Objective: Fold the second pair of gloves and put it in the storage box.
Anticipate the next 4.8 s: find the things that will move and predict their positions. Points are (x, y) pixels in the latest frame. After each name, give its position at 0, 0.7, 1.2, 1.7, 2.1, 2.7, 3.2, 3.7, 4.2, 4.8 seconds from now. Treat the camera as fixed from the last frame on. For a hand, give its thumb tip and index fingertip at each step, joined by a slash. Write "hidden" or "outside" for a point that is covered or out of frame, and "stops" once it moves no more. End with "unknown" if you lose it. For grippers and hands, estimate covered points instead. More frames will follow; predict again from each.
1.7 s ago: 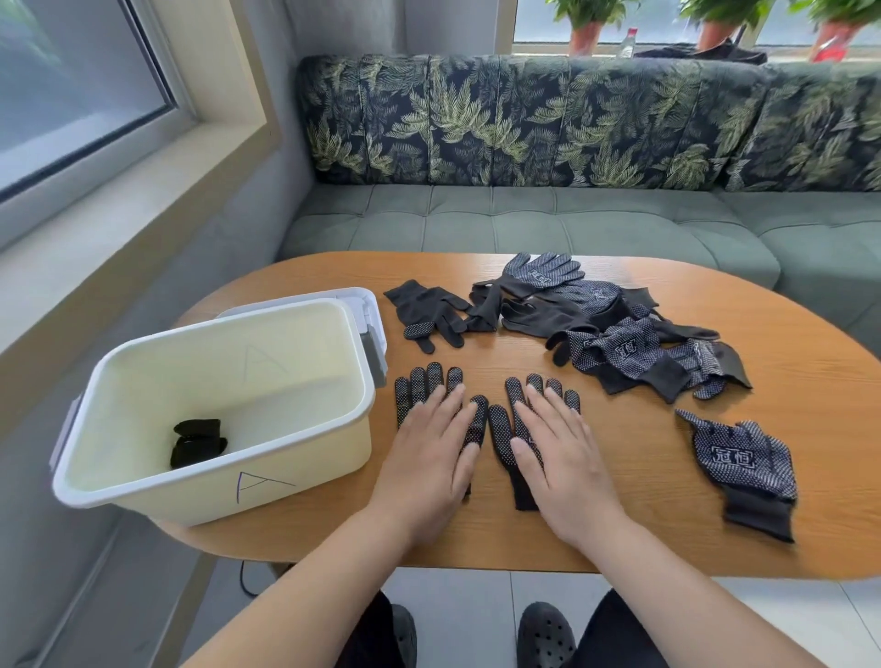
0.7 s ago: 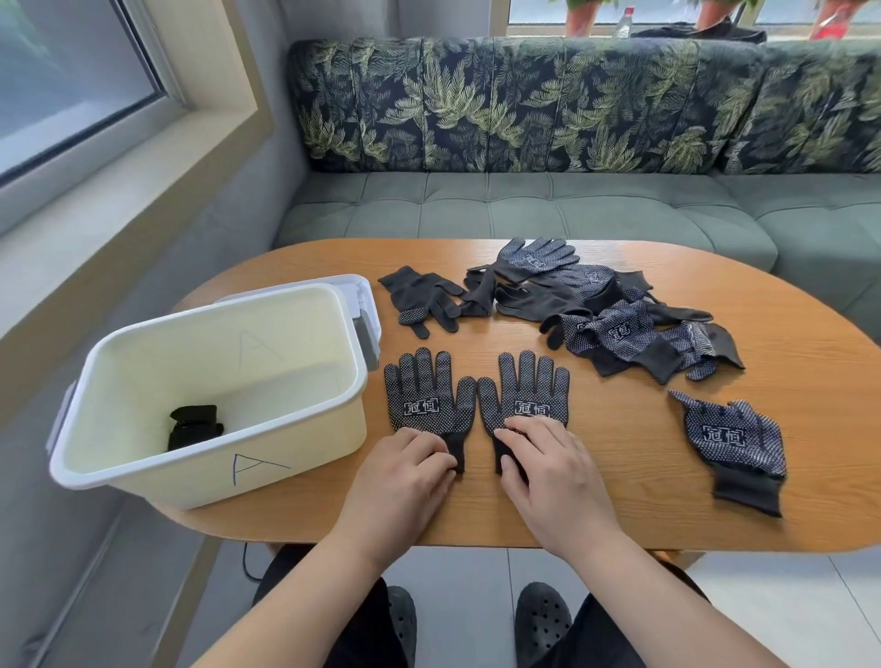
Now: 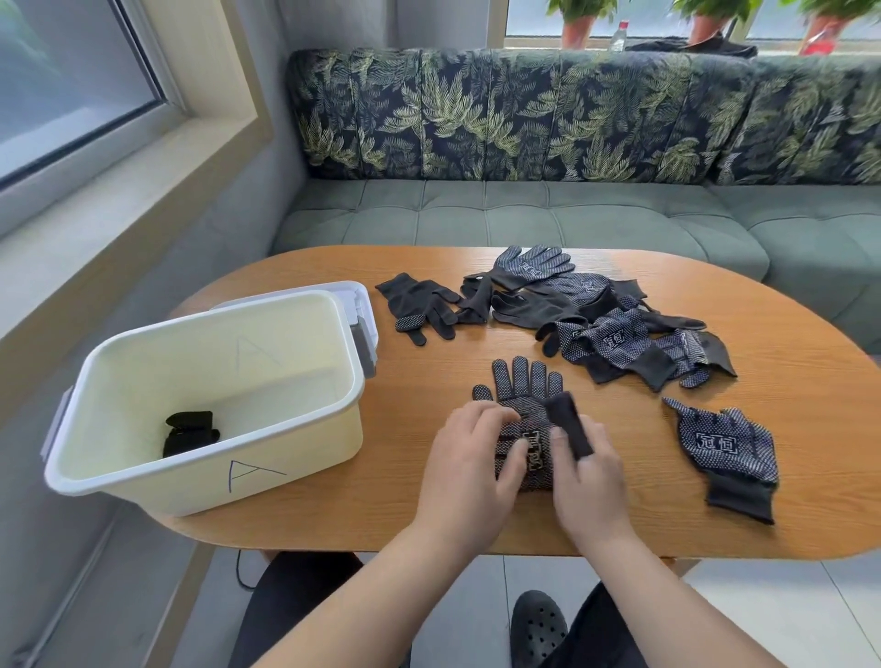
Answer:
black dotted work glove: (531, 448) (556, 440) (517, 405) (482, 376) (487, 367) (484, 401) (484, 405) (484, 406) (473, 405) (468, 403)
black dotted work glove: (522, 397) (489, 409) (472, 420) (472, 420) (472, 420) (472, 420) (472, 420) (477, 415) (465, 414) (459, 408)
left hand: (521, 439)/(516, 418) (472, 472)/(465, 423) (469, 475)/(464, 444) (466, 475)/(465, 444) (460, 477)/(465, 453) (459, 479)/(465, 458) (463, 478)/(464, 468) (462, 482)/(464, 453) (462, 480)/(469, 458) (462, 482)/(463, 441)
right hand: (558, 429)/(546, 439) (590, 420)/(583, 451) (524, 356)/(531, 373) (494, 420)/(485, 404) (514, 384)/(512, 376) (498, 450)/(493, 437) (496, 462)/(489, 448) (493, 471)/(487, 456) (486, 414)/(488, 393) (452, 389)/(468, 350)

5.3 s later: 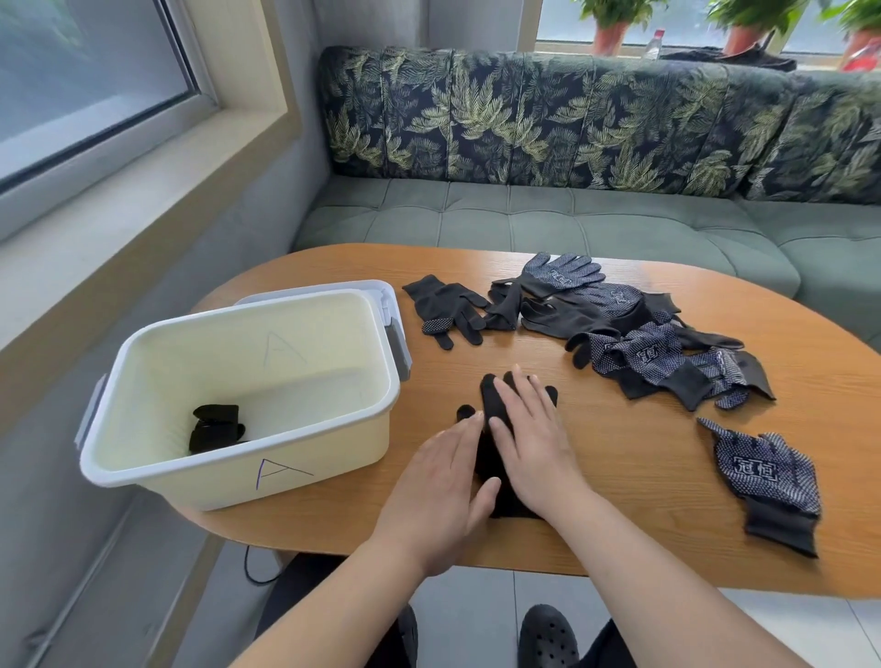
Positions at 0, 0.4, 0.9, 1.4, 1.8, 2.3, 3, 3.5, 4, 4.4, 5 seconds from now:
black dotted work glove: (496, 443) (510, 441) (514, 433) (516, 428) (514, 429) (509, 436) (512, 440) (513, 439) (510, 438) (514, 450) (517, 442)
black dotted work glove: (496, 452) (511, 449) (515, 441) (517, 436) (516, 436) (510, 444) (513, 449) (514, 449) (511, 448) (515, 459) (518, 450)
left hand: (498, 474)/(481, 408) (500, 472)/(478, 411) (506, 488)/(492, 435) (494, 484)/(487, 476) (500, 494)/(497, 466) (487, 479)/(489, 470) (483, 473)/(487, 458) (494, 485)/(490, 456) (483, 478)/(487, 459) (484, 473)/(489, 448) (499, 485)/(499, 442)
right hand: (494, 416)/(500, 377) (532, 468)/(538, 424) (533, 474)/(530, 449) (520, 492)/(526, 477) (530, 480)/(531, 472) (533, 488)/(533, 468) (537, 478)/(536, 468) (536, 475)/(534, 465) (534, 485)/(530, 458) (541, 477)/(539, 441) (544, 469)/(542, 438)

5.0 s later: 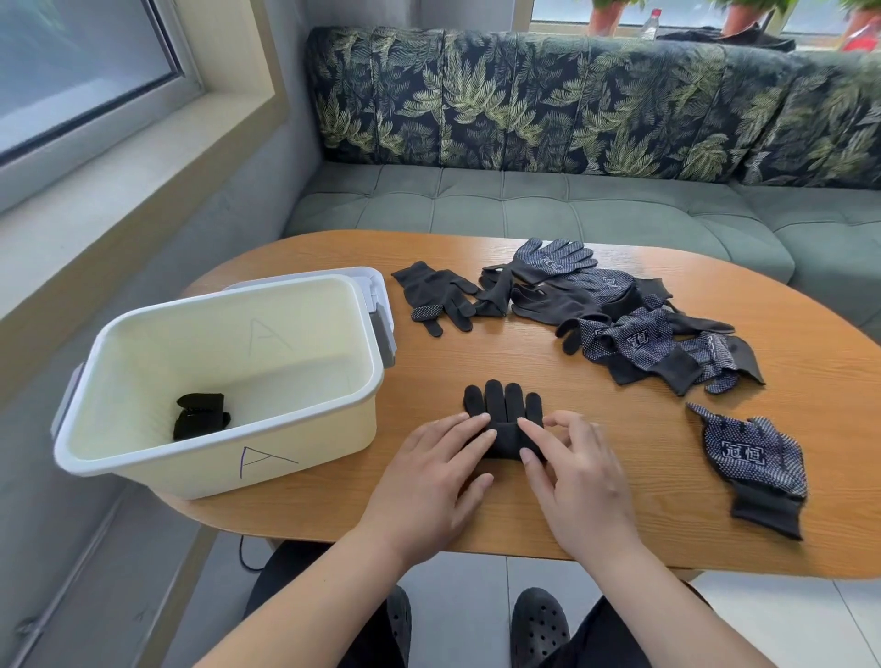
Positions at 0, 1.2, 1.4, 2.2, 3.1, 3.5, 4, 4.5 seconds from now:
black dotted work glove: (505, 428) (502, 437) (502, 445) (521, 439) (504, 433) (496, 431) (509, 441) (519, 432)
left hand: (486, 471)/(487, 428) (469, 457)/(475, 424) (478, 470)/(479, 431) (498, 491)/(500, 439) (497, 479)/(486, 415) (484, 461)/(469, 401) (476, 448)/(469, 436) (519, 430)/(505, 416)
right hand: (531, 454)/(530, 423) (532, 474)/(520, 437) (536, 466)/(525, 430) (554, 440)/(546, 419) (530, 457)/(523, 432) (531, 446)/(521, 419) (540, 447)/(525, 432) (540, 452)/(534, 433)

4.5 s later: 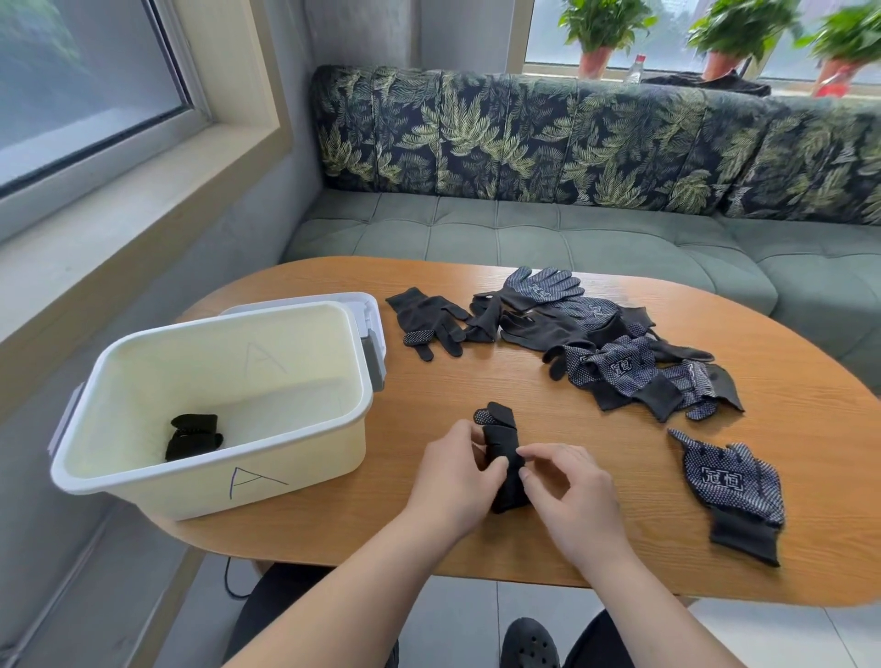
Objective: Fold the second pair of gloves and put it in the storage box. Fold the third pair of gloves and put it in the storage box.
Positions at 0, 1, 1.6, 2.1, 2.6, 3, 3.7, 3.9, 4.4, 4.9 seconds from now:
black dotted work glove: (502, 456) (386, 353) (234, 375) (240, 416) (223, 433) (213, 437) (236, 430) stops
black dotted work glove: (502, 456) (386, 353) (234, 375) (240, 416) (223, 433) (213, 437) (236, 430) stops
left hand: (504, 454)/(491, 439) (373, 346)/(365, 349) (174, 351)/(186, 363) (173, 361)/(188, 363) (178, 365)/(191, 371) (173, 368)/(188, 375) (301, 346)/(307, 339) (372, 348)/(369, 343) (476, 389)/(465, 371) (470, 378)/(445, 341)
right hand: (524, 476)/(519, 457) (400, 351)/(414, 316) (254, 370)/(252, 358) (251, 418)/(244, 411) (240, 433)/(239, 423) (236, 427)/(231, 425) (347, 330)/(325, 340) (417, 339)/(398, 346) (516, 384)/(503, 365) (497, 394)/(508, 368)

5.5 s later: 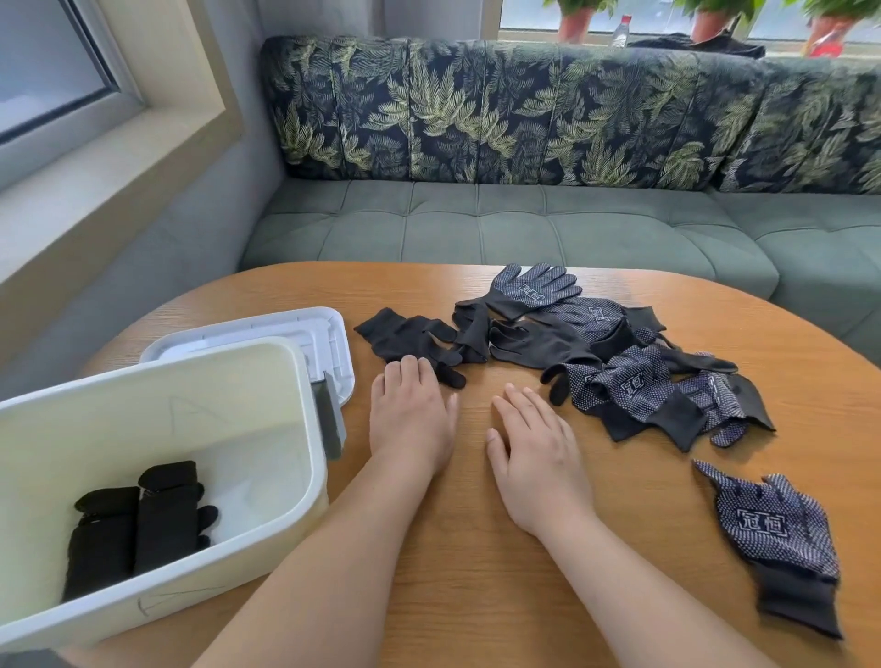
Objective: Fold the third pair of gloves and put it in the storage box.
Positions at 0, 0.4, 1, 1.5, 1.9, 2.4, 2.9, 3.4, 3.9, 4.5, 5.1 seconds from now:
black dotted work glove: (410, 343) (421, 381) (422, 375) (421, 371) (426, 378) (457, 458) (460, 491) (463, 394) (433, 474) (418, 487) (411, 498)
black dotted work glove: (527, 292) (527, 292) (527, 292) (529, 289) (497, 352) (541, 475) (569, 552) (571, 592) stops
left hand: (453, 387)/(421, 358) (447, 406)/(433, 426) (453, 408)/(420, 374) (457, 408)/(428, 365) (452, 410)/(428, 389) (425, 437)/(424, 408) (439, 477)/(427, 462) (435, 365)/(460, 341) (477, 527)/(462, 493) (452, 557)/(460, 487) (462, 588)/(457, 533)
right hand: (494, 429)/(499, 398) (492, 429)/(497, 396) (493, 334)/(496, 315) (495, 330)/(505, 312) (517, 386)/(511, 383) (540, 497)/(544, 494) (544, 520)/(540, 530) (542, 517)/(538, 525) (543, 518)/(538, 524) (522, 541)/(505, 492) (513, 566)/(503, 516)

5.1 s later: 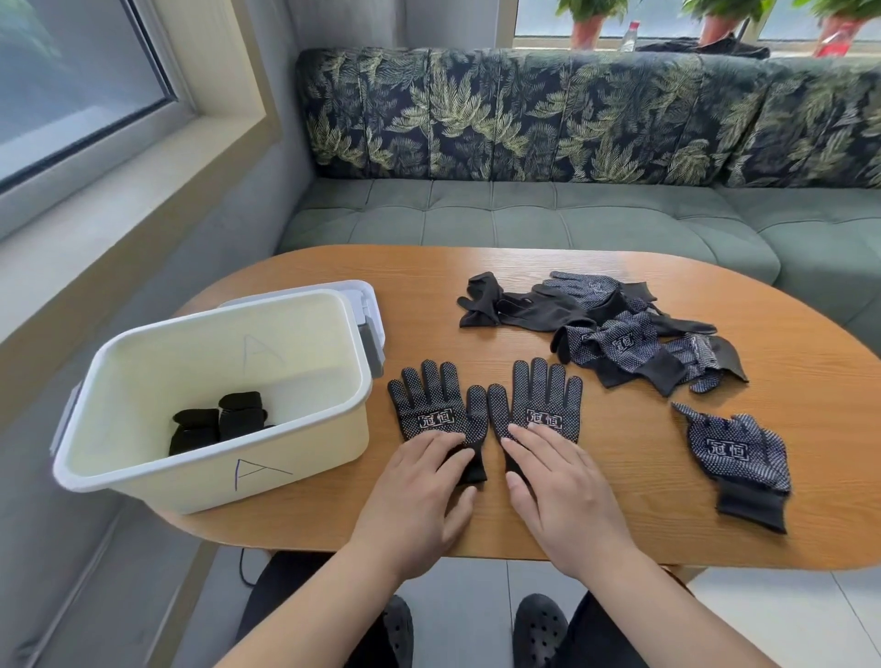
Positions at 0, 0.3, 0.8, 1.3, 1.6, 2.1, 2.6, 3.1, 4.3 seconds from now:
black dotted work glove: (436, 416) (436, 416) (431, 414) (535, 446) (563, 460) (570, 466) (569, 452) (521, 349) (490, 399)
black dotted work glove: (537, 415) (537, 415) (537, 415) (537, 415) (539, 402) (512, 404) (489, 412) stops
left hand: (473, 486)/(470, 449) (462, 478)/(457, 446) (452, 451)/(453, 450) (521, 446)/(510, 411) (501, 465)/(494, 414) (495, 451)/(484, 417) (477, 478)/(472, 443) (471, 477)/(466, 450) (471, 483)/(472, 468)
right hand: (514, 471)/(507, 438) (518, 472)/(512, 446) (505, 481)/(505, 442) (570, 435)/(563, 449) (604, 424)/(594, 457) (604, 424)/(593, 449) (585, 409)/(589, 406) (540, 319)/(538, 302) (515, 452)/(501, 440)

